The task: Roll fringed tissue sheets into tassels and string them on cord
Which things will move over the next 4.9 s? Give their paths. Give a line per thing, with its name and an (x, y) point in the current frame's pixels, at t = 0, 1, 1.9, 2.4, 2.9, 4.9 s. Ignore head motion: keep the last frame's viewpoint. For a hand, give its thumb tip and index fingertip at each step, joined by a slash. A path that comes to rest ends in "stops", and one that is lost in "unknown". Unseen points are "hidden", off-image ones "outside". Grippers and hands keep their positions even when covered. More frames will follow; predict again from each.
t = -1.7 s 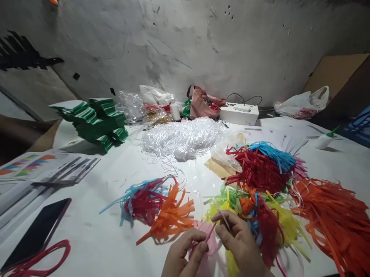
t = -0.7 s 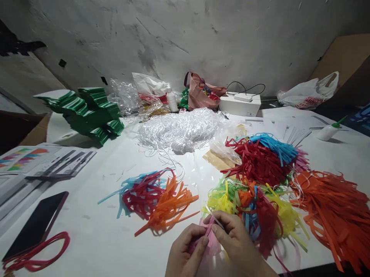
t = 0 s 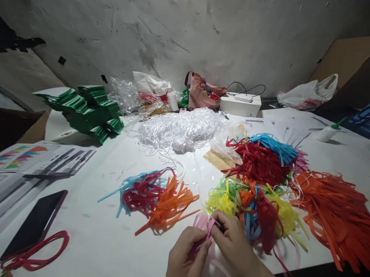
pink tissue tassel: (205, 231) (199, 240) (212, 244) hidden hidden hidden
red tissue tassel: (145, 194) (145, 194) (145, 194) (145, 194) (158, 206) (209, 259)
light blue tissue tassel: (128, 189) (128, 189) (128, 189) (128, 189) (149, 191) (139, 201)
white cord: (212, 220) (209, 214) (161, 220) hidden hidden (211, 233)
left hand: (209, 240)/(210, 242) (188, 227)/(188, 230) (128, 219)/(132, 221) (146, 193)/(152, 190) (141, 204)/(149, 197) unknown
right hand: (209, 226)/(213, 236) (214, 220)/(212, 232) (225, 222)/(224, 226) unknown

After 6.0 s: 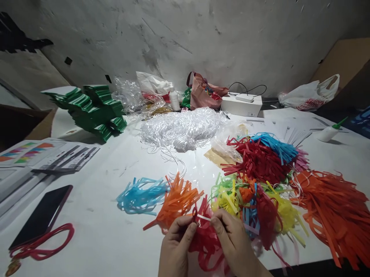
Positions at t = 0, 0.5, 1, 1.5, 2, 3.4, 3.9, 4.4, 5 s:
red tissue tassel: (205, 240) (202, 238) (192, 235) (168, 220) stops
light blue tissue tassel: (140, 196) (140, 196) (140, 196) (140, 196) (146, 199) (201, 230) (204, 225) (197, 223) (197, 224)
white cord: (205, 219) (202, 219) (190, 199) (167, 177) (178, 173) (209, 193) (208, 192) (203, 194) (202, 190)
left hand: (195, 225)/(192, 222) (198, 227)/(193, 224) (182, 194)/(182, 202) (158, 173)/(162, 179) (134, 185)/(132, 185) (204, 208)/(205, 211) (209, 208)/(208, 212) (198, 201)/(197, 205) (199, 203)/(199, 206)
right hand: (213, 219)/(211, 229) (207, 222)/(205, 229) (195, 199)/(196, 209) (172, 183)/(175, 179) (175, 177)/(182, 188) (201, 200)/(200, 201) (211, 204)/(207, 203) (207, 190)/(207, 199) (203, 192)/(201, 195)

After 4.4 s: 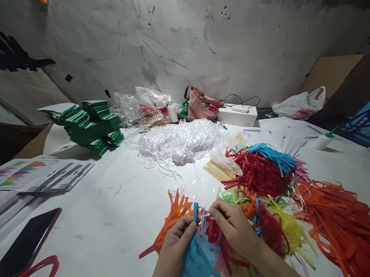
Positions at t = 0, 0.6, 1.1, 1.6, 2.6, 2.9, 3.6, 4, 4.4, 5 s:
light blue tissue tassel: (199, 252) (200, 256) (200, 262) outside stops
orange tissue tassel: (172, 222) (172, 222) (172, 222) (172, 222) (175, 248) (180, 262) (181, 253) (182, 247) (184, 248) (180, 245)
white cord: (205, 215) (203, 211) (182, 216) (159, 236) (197, 215) (181, 228) (185, 220) (183, 220) (184, 218) (181, 226)
left hand: (200, 223)/(199, 227) (201, 227)/(201, 229) (163, 213)/(165, 218) (151, 239)/(155, 231) (161, 232)/(167, 240) (175, 238)/(180, 248) (180, 238)/(182, 237) (182, 241)/(184, 241) (178, 232)/(180, 231) (171, 227)/(170, 226)
right hand: (209, 211)/(209, 221) (205, 213)/(203, 217) (203, 218)/(208, 228) (166, 244)/(163, 255) (186, 225)/(183, 225) (173, 238)/(174, 238) (178, 231)/(179, 233) (186, 236)/(185, 238) (183, 226)/(182, 228) (186, 229)/(185, 241)

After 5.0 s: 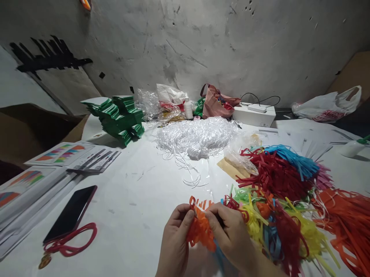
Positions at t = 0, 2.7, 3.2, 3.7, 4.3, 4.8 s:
multicolored tassel bunch: (277, 228) (259, 215) (257, 218) (250, 215) (264, 178) (271, 205)
white cord: (202, 211) hidden hidden (298, 195) (290, 176) (281, 170)
right hand: (208, 214)/(206, 225) (245, 196)/(249, 198) (278, 207)/(268, 193) (296, 194)/(294, 196) (332, 172)/(318, 178) (339, 165)/(322, 172)

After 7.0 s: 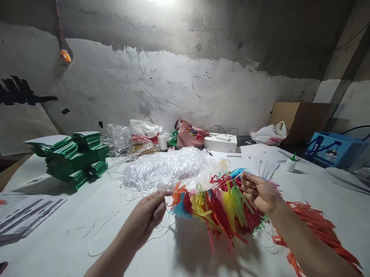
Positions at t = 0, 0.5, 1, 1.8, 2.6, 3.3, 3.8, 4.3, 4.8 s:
multicolored tassel bunch: (214, 208) (208, 231) (214, 230) (230, 267) (205, 270) (185, 260) (185, 274) (206, 257) (208, 264)
white cord: (208, 186) (211, 257) outside (250, 243) (193, 237) (234, 254) (213, 238) (261, 249) (261, 249)
right hand: (243, 173)/(245, 182) (207, 250)/(215, 271) (227, 234)/(243, 242) (263, 272)/outside (193, 235)/(204, 247) (229, 226)/(222, 204) (200, 266)/(195, 231) (200, 256)/(196, 240) (193, 261)/(196, 254)

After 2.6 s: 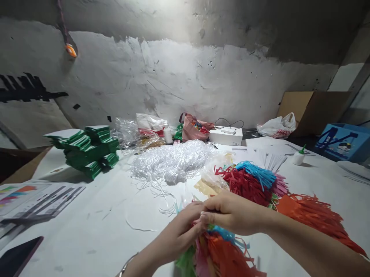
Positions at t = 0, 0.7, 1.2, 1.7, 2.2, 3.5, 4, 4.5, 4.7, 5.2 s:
multicolored tassel bunch: (211, 250) (192, 241) (193, 253) (212, 240) (213, 246) (206, 247) (169, 242) (208, 258) (179, 249) (181, 248)
white cord: (199, 222) (238, 238) (218, 223) (265, 234) (265, 234) (265, 234) (217, 212) (206, 241) (194, 237) (204, 225)
left hand: (210, 224)/(217, 223) (200, 214)/(198, 226) (203, 221)/(207, 226) (212, 242)/(197, 198) (211, 249)/(200, 195) (212, 241)/(208, 220) (174, 224)/(176, 215) (210, 257)/(214, 255) (190, 242)/(196, 219) (190, 239)/(192, 215)
right hand: (200, 219)/(210, 231) (234, 213)/(226, 194) (206, 247)/(201, 216) (206, 239)/(202, 224) (200, 242)/(202, 237) (191, 236)/(194, 224) (242, 218)/(240, 222) (204, 216)/(206, 221) (210, 221)/(210, 226) (200, 229)/(202, 232)

